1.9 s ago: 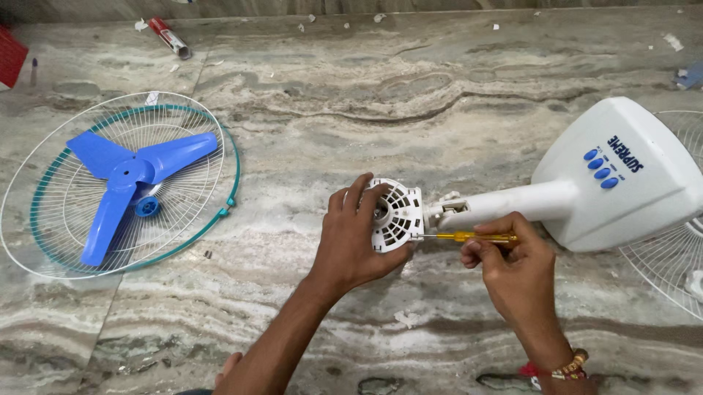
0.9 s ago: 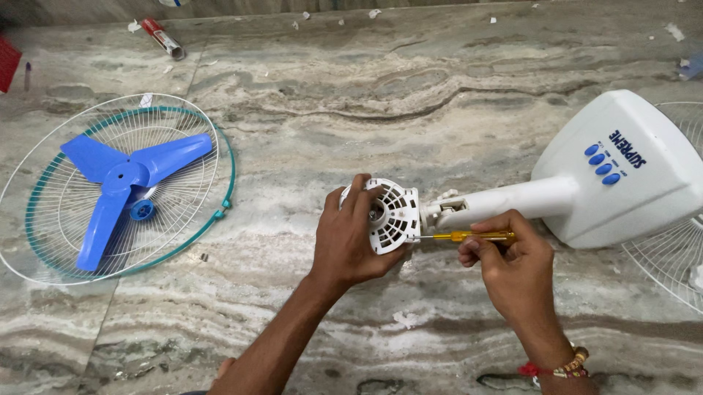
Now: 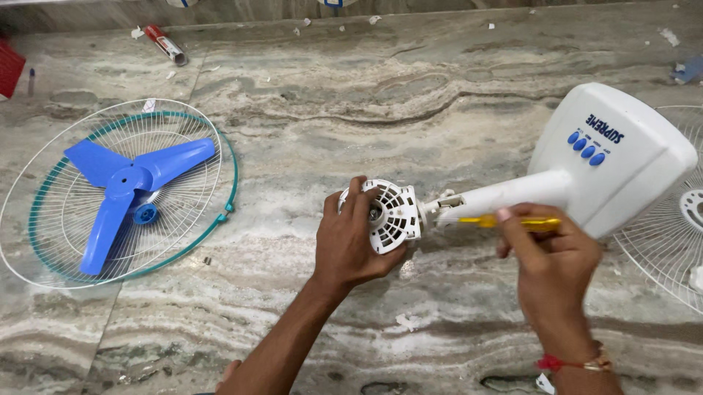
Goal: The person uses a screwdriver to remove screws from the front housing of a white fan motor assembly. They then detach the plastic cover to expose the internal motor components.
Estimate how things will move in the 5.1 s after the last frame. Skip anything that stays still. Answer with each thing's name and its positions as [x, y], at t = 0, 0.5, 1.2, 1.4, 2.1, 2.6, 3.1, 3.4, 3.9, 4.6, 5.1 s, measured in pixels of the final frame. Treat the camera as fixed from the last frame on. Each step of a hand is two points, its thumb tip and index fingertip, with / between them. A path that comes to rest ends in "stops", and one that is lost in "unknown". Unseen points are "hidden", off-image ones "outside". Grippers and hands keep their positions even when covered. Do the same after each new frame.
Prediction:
white table fan body with motor housing and base: [507, 196] [509, 199] [508, 202] [505, 202] [502, 212] [501, 215] [495, 215] [501, 214] [485, 202] [471, 177] [475, 175]
yellow-handled screwdriver: [492, 222] [445, 240] [432, 250] [433, 247] [479, 245] [454, 234] [443, 236] [437, 237] [425, 246] [436, 233] [436, 231]
left hand: [407, 246]/[374, 189] [403, 246]/[374, 189] [404, 249]/[366, 181] [399, 249]/[371, 191] [388, 237]/[361, 190] [313, 245]/[329, 217] [376, 283]/[344, 180] [379, 264]/[349, 186] [388, 259]/[340, 190] [387, 255]/[342, 192] [387, 255]/[347, 194]
right hand: [506, 216]/[508, 211] [428, 246]/[423, 216] [418, 249]/[415, 228] [422, 249]/[416, 228] [489, 229]/[469, 220] [466, 237]/[466, 217] [456, 240]/[456, 219] [452, 242]/[455, 219] [446, 247]/[449, 220] [459, 238]/[464, 214] [457, 230]/[455, 206]

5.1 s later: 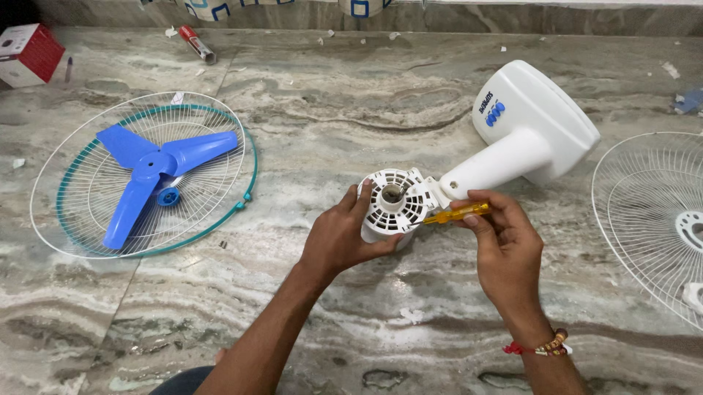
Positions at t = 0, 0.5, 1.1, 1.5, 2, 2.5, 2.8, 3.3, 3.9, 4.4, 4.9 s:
white table fan body with motor housing and base: [488, 167] [491, 166] [491, 165] [492, 165] [491, 163] [490, 178] [493, 189] stops
yellow-handled screwdriver: [449, 215] [446, 215] [445, 214] [446, 212] [438, 215] [424, 221] [421, 224] [423, 224] [427, 223] [434, 224] [433, 222]
left hand: [400, 240]/[365, 182] [396, 239]/[365, 181] [396, 232]/[365, 179] [386, 222]/[367, 179] [416, 252]/[360, 173] [391, 241]/[361, 169] [383, 243]/[361, 166] [395, 256]/[363, 165] [392, 245]/[363, 164] [393, 248]/[363, 165] [404, 249]/[362, 165]
right hand: [469, 214]/[469, 193] [465, 216]/[462, 194] [462, 214]/[465, 194] [462, 214]/[464, 194] [444, 219]/[452, 201] [426, 227]/[436, 209] [423, 231]/[433, 213] [422, 232]/[431, 211] [438, 224]/[446, 211] [451, 224]/[454, 214] [451, 221]/[454, 209]

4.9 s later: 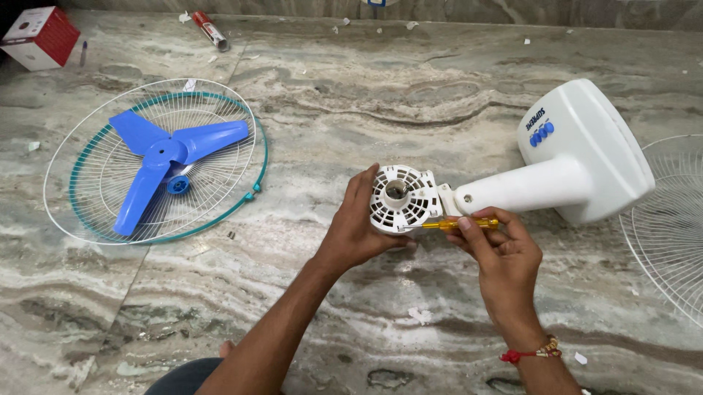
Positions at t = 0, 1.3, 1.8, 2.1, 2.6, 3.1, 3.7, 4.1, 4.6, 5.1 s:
white table fan body with motor housing and base: [512, 190] [506, 185] [503, 186] [506, 189] [503, 186] [503, 187] [501, 164] [498, 170] [498, 167] [505, 161]
yellow-handled screwdriver: [448, 224] [517, 212] [522, 207] [524, 208] [548, 222] [481, 282] [499, 272] [506, 236] [441, 268] [470, 255]
left hand: [416, 250]/[376, 163] [411, 239]/[372, 163] [410, 247]/[370, 164] [411, 255]/[373, 164] [408, 236]/[370, 165] [412, 239]/[367, 171] [425, 241]/[375, 182] [418, 267]/[372, 186] [406, 255]/[381, 174] [438, 265]/[394, 191]
right hand: [467, 223]/[471, 212] [544, 208]/[560, 202] [550, 203]/[562, 192] [553, 201]/[563, 178] [520, 210]/[517, 194] [468, 217]/[504, 204] [479, 216]/[490, 201] [475, 228]/[482, 228] [407, 260]/[436, 217] [438, 253]/[447, 226]

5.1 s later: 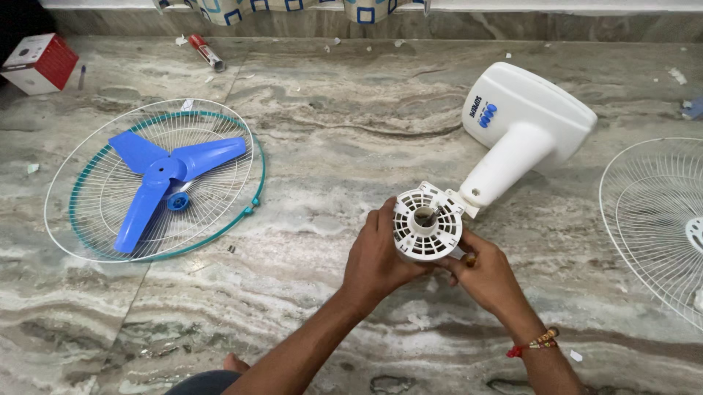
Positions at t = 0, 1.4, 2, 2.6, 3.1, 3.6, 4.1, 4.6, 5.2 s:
white table fan body with motor housing and base: [498, 169] [477, 157] [480, 151] [466, 143] stops
yellow-handled screwdriver: [468, 260] [521, 258] [508, 244] [488, 226] [516, 243] [485, 253] [475, 258] [481, 258] [485, 261]
left hand: [438, 271]/[392, 200] [431, 289]/[401, 198] [434, 276]/[428, 195] [442, 271]/[424, 193] [434, 277]/[432, 199] [437, 277]/[427, 194] [436, 278]/[432, 203] [435, 272]/[427, 198] [438, 281]/[434, 200]
right hand: [437, 259]/[444, 233] [505, 253]/[498, 237] [520, 233]/[512, 233] [478, 224]/[471, 229] [506, 245]/[506, 222] [487, 259]/[494, 240] [464, 268]/[478, 248] [480, 267]/[488, 256] [485, 266]/[481, 253]

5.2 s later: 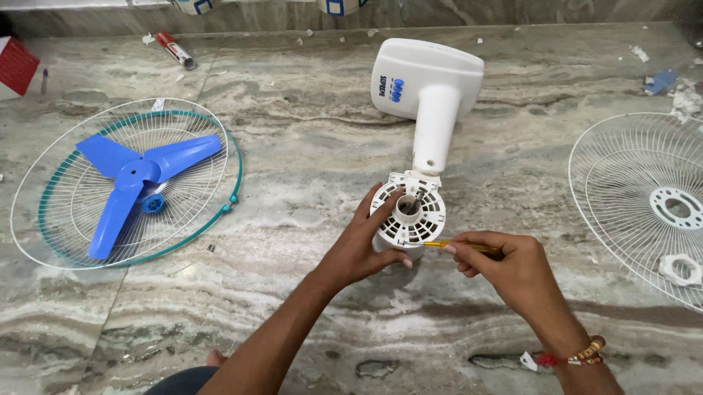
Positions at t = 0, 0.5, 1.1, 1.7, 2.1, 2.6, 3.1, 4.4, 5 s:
yellow-handled screwdriver: [456, 246] [456, 244] [488, 222] [477, 241] [441, 246] [447, 240] [449, 238] [486, 179] [413, 188]
left hand: [412, 269]/[404, 189] [414, 256]/[406, 195] [415, 255]/[405, 196] [415, 258]/[405, 196] [414, 261]/[385, 174] [416, 255]/[393, 175] [417, 256]/[391, 179] [393, 270]/[377, 175] [395, 261]/[387, 191]
right hand: [456, 251]/[452, 238] [459, 249]/[455, 236] [495, 224]/[496, 226] [443, 242]/[456, 214] [405, 259]/[457, 186] [411, 252]/[439, 190] [413, 253]/[439, 190] [510, 171]/[518, 162] [424, 186]/[430, 158]

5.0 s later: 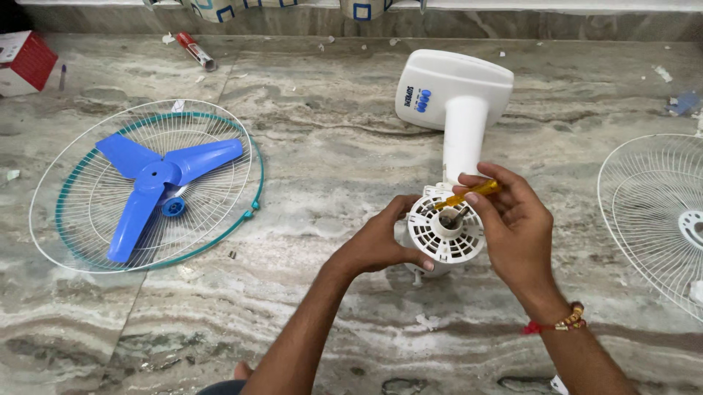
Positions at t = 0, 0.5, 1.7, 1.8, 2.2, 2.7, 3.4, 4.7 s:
white table fan body with motor housing and base: [462, 146] [462, 140] [464, 126] [462, 126] [466, 126] [463, 125] [465, 126] [474, 143]
yellow-handled screwdriver: [459, 197] [445, 193] [433, 177] [433, 176] [433, 176] [434, 176] [439, 177] [545, 244]
left hand: [433, 272]/[422, 199] [433, 272]/[422, 201] [434, 265]/[413, 204] [433, 267]/[408, 207] [462, 271]/[407, 211] [468, 285]/[404, 207] [465, 261]/[429, 209] [475, 270]/[436, 201]
right hand: [471, 196]/[478, 167] [461, 188]/[459, 159] [438, 164]/[435, 158] [439, 165]/[435, 159] [439, 166]/[436, 158] [441, 165]/[436, 158] [447, 166]/[443, 159] [504, 234]/[504, 230]

